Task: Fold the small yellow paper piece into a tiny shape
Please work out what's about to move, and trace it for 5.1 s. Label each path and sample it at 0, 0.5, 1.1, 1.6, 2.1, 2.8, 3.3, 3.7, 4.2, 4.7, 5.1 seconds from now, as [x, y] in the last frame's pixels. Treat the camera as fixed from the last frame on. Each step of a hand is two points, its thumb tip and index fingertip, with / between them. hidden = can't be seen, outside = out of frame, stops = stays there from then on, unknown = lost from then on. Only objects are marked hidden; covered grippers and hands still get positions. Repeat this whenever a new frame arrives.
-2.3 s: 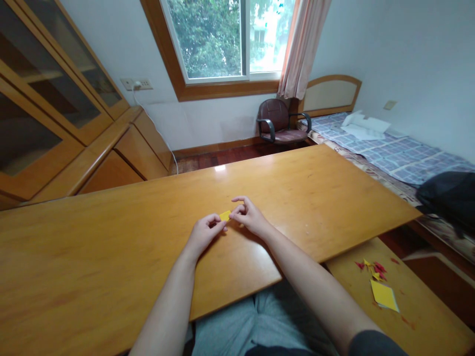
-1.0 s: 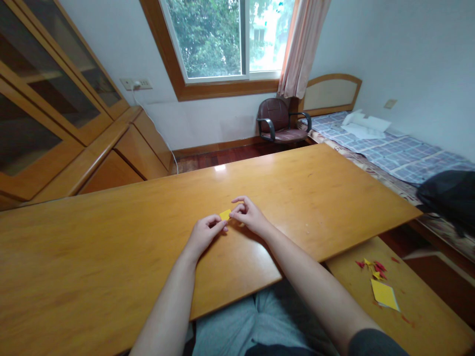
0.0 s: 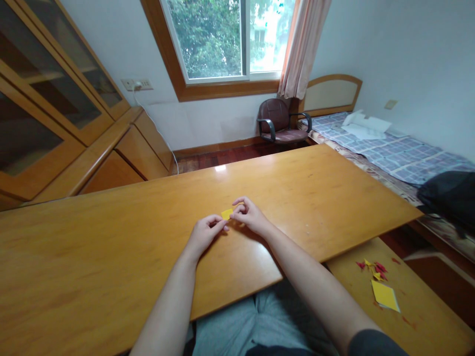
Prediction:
small yellow folded paper: [227, 214] [229, 211] [227, 213] [227, 215] [226, 216] [225, 219] stops
left hand: [228, 221]/[226, 226] [225, 220]/[223, 221] [223, 218]/[222, 222] [225, 220]/[224, 224] [223, 218]/[223, 220] [224, 219]/[222, 222] [223, 219]/[223, 223] [221, 218]/[222, 224] [219, 218]/[221, 224] [220, 217]/[222, 223] [219, 217]/[220, 213]
right hand: [231, 216]/[234, 206] [232, 212]/[234, 202] [228, 219]/[228, 209] [226, 221]/[227, 217] [226, 222]/[231, 223] [227, 221]/[227, 219] [228, 220]/[225, 219] stops

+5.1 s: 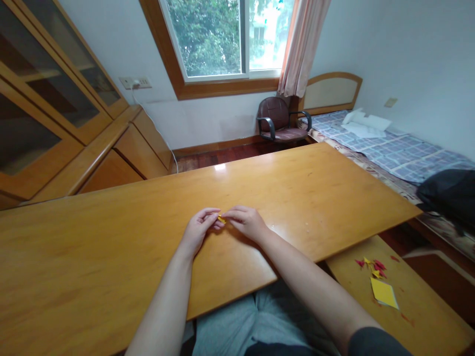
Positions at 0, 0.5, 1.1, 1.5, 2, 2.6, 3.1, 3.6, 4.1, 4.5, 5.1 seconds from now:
left hand: [218, 215]/[219, 212] [221, 219]/[220, 215] [226, 220]/[224, 219] [222, 219]/[220, 225] [222, 218]/[222, 222] stops

